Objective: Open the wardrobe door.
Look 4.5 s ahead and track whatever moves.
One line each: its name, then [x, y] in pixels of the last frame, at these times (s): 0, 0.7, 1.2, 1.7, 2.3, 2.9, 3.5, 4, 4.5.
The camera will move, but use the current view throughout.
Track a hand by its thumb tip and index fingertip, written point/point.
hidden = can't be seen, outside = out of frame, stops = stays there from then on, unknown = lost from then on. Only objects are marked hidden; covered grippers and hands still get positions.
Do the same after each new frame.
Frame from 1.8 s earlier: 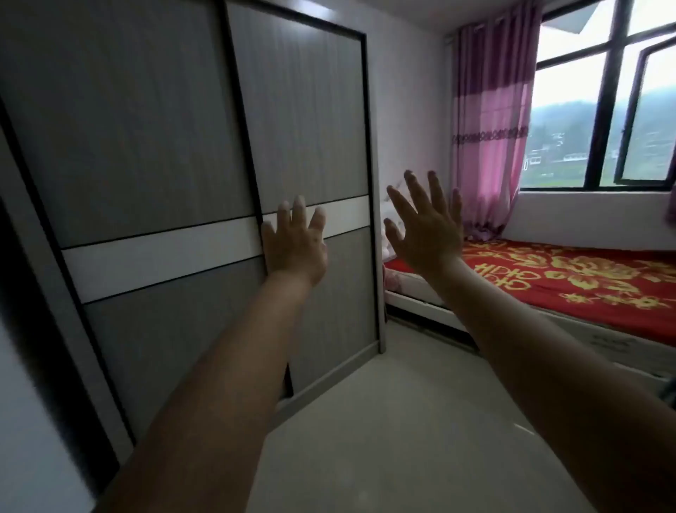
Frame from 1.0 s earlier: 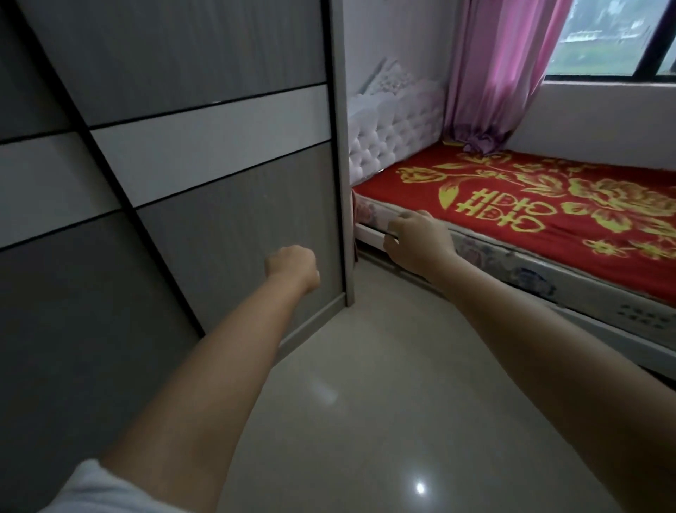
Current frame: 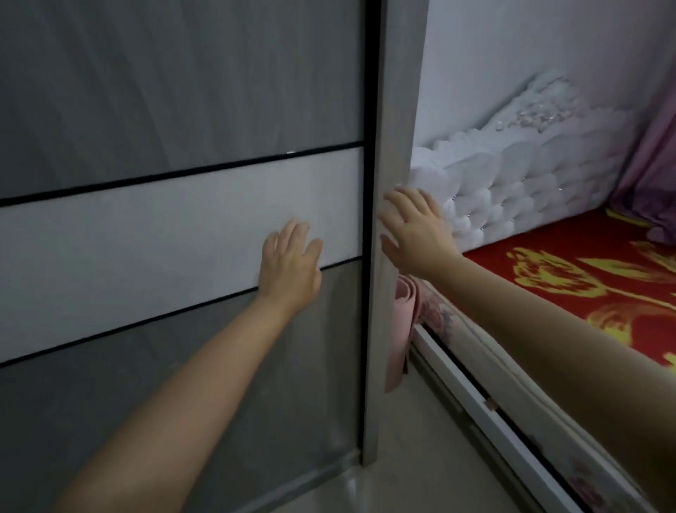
gray sliding wardrobe door with white stripe: [185, 238] [225, 189] [175, 199] [69, 220] outside outside outside outside outside
left hand: [298, 292]/[304, 263] [319, 176]/[324, 135] [291, 182]/[280, 135] [198, 196]/[180, 145] outside outside outside outside outside
right hand: [387, 237]/[383, 215] [369, 160]/[374, 165] [368, 167]/[371, 170] [262, 204]/[242, 166] outside/[19, 168] outside outside outside outside

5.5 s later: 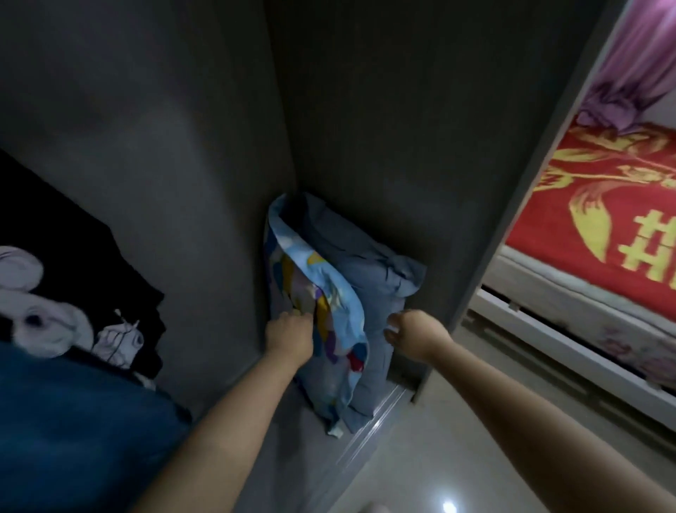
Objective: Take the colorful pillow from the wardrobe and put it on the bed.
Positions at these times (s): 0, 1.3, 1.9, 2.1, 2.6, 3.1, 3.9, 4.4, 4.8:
colorful feather-print pillow: [317, 317] [296, 408] outside outside outside outside [650, 157] [581, 201] [572, 207]
left hand: [300, 331]/[303, 318] [269, 465]/[286, 400] outside outside outside outside [629, 156]/[616, 163] [543, 206]/[521, 192] [531, 212]/[517, 206]
right hand: [383, 329]/[391, 329] [392, 467]/[377, 450] outside outside outside outside outside [606, 226]/[630, 231] [611, 225]/[627, 223]

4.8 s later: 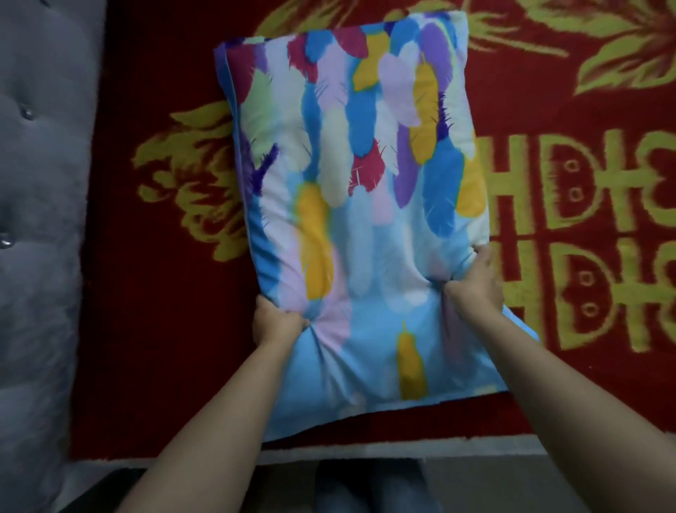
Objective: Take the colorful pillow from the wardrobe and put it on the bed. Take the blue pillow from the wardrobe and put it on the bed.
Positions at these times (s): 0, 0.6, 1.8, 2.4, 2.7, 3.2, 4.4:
colorful feather-print pillow: [364, 227] outside outside outside outside [201, 6] [201, 6]
left hand: [304, 323]/[271, 307] outside [212, 129]/[184, 107] [226, 125]/[211, 119] [224, 124]/[209, 120] [228, 128]/[210, 112] outside
right hand: [452, 285]/[474, 254] outside [300, 110]/[314, 95] [312, 51]/[312, 23] [311, 77]/[308, 54] [285, 173]/[306, 161] outside

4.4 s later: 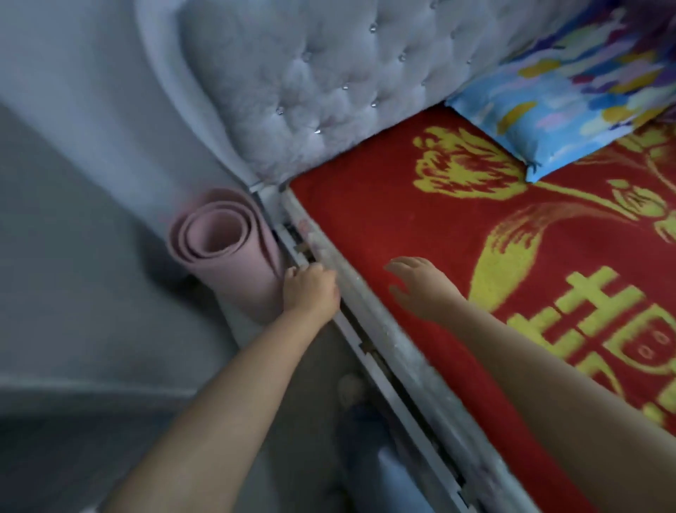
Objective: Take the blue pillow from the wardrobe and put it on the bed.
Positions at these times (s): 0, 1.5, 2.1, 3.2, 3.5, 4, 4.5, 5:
plain blue pillow: hidden [85, 320] [77, 323] outside outside outside outside outside
left hand: [331, 280]/[327, 279] outside outside outside outside outside outside unknown
right hand: [390, 282]/[382, 262] outside outside outside outside unknown

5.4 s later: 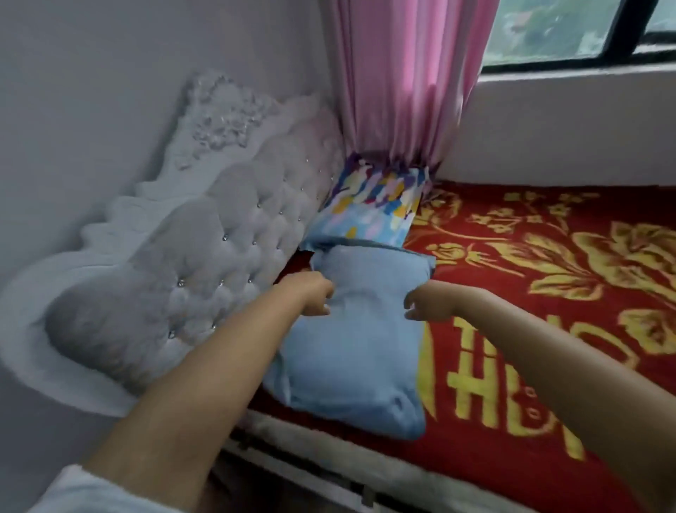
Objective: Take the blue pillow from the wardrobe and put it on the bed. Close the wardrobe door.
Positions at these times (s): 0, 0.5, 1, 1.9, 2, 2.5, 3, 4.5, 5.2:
plain blue pillow: [354, 333] [354, 333] [348, 332] [307, 306] [303, 304] [300, 319] [314, 323] stops
left hand: [328, 308]/[326, 293] [335, 309]/[332, 312] [327, 350]/[305, 326] [268, 278]/[261, 290] [263, 282]/[255, 293] [272, 331]/[265, 319] [265, 352]/[262, 352] unknown
right hand: [404, 315]/[405, 305] [393, 319]/[390, 317] [367, 362]/[399, 339] [343, 303]/[362, 303] [338, 303]/[356, 303] [317, 352]/[332, 350] [295, 344]/[297, 340] unknown

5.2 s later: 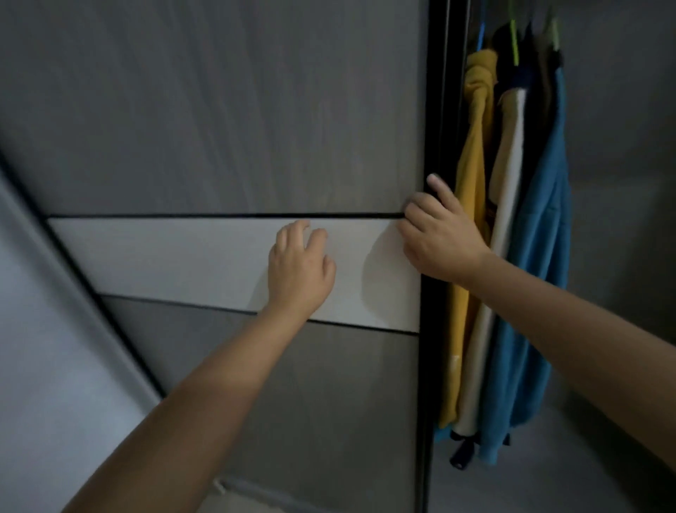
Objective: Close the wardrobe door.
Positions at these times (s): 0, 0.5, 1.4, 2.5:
gray sliding wardrobe door with white stripe: [248, 259] [245, 228] [431, 239] [613, 236]
left hand: [317, 263]/[314, 241] [348, 221]/[350, 191] [450, 230]/[442, 211] [484, 192]/[495, 162]
right hand: [415, 232]/[418, 234] [413, 236]/[422, 238] [603, 232]/[615, 243] [561, 222]/[597, 165]

